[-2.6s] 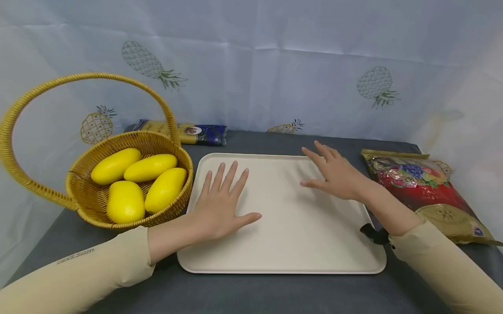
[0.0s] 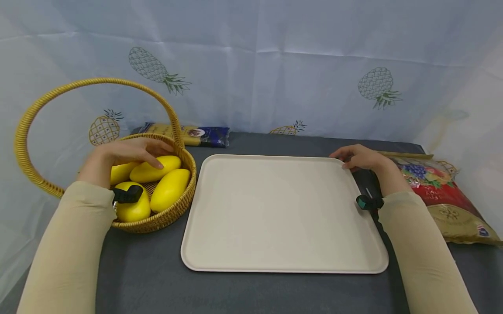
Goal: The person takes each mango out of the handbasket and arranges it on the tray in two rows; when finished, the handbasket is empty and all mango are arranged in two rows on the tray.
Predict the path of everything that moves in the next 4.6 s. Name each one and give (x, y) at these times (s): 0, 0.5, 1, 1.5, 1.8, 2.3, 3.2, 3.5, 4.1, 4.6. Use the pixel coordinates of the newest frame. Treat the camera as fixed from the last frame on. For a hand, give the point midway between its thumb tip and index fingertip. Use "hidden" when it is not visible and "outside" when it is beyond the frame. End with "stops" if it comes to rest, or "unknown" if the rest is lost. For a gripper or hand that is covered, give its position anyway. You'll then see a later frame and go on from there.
yellow mango: (155, 169) (155, 169) (155, 169) (155, 161) (157, 157) (176, 155) (233, 152) (258, 151) (282, 158) (297, 162)
left hand: (167, 158) (167, 163) (165, 165) (162, 156) (164, 151) (183, 149) (238, 147) (258, 146) (281, 149) (297, 151)

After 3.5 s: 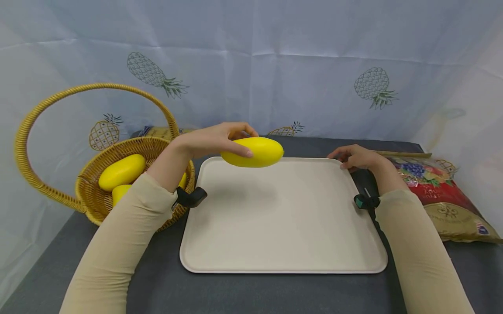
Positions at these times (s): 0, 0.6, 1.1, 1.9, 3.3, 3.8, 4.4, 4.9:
yellow mango: (253, 152) (277, 159) (293, 163) (300, 180) (307, 179) stops
left hand: (254, 147) (278, 150) (294, 151) (304, 166) (304, 173) (300, 169) (299, 154) (295, 137)

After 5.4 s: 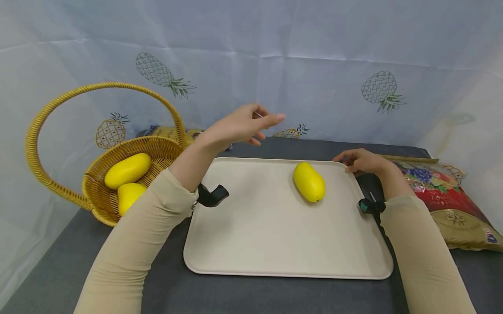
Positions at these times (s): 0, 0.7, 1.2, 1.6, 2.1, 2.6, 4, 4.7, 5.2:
left hand: (277, 117) (222, 113) (194, 125) (181, 133) (181, 149) (180, 159) (184, 180) (181, 177) (182, 167)

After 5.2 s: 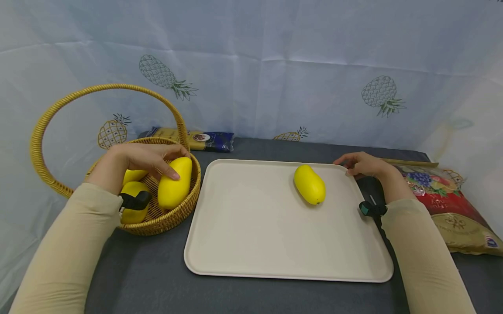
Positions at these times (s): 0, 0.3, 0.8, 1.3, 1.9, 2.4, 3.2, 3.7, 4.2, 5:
yellow mango: (174, 183) (176, 176) (188, 168) (208, 162) (231, 153) (249, 152) (272, 162) (281, 168) (280, 178) (278, 187)
left hand: (183, 168) (184, 159) (194, 149) (213, 144) (236, 133) (252, 131) (276, 143) (283, 149) (284, 162) (281, 170)

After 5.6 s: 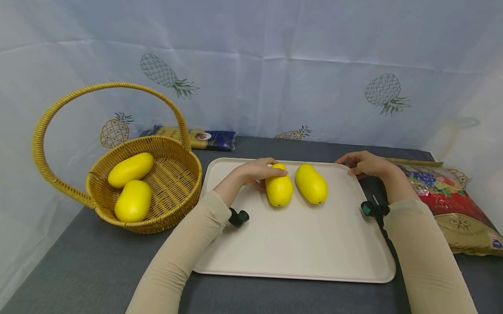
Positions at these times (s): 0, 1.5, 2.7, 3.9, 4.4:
left hand: (282, 169) (276, 156) (251, 135) (172, 123) (150, 120)

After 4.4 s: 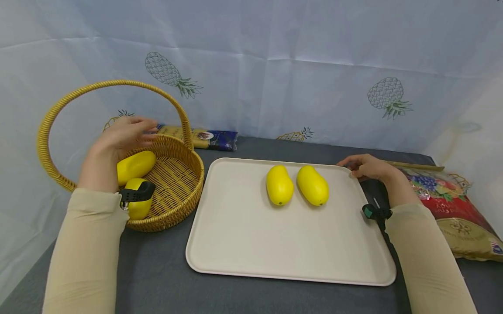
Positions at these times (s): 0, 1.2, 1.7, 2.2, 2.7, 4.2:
yellow mango: (134, 167) (134, 167) (135, 167) (135, 168) (138, 160) (185, 152)
left hand: (153, 118) (149, 140) (148, 152) (145, 159) (149, 146) (190, 136)

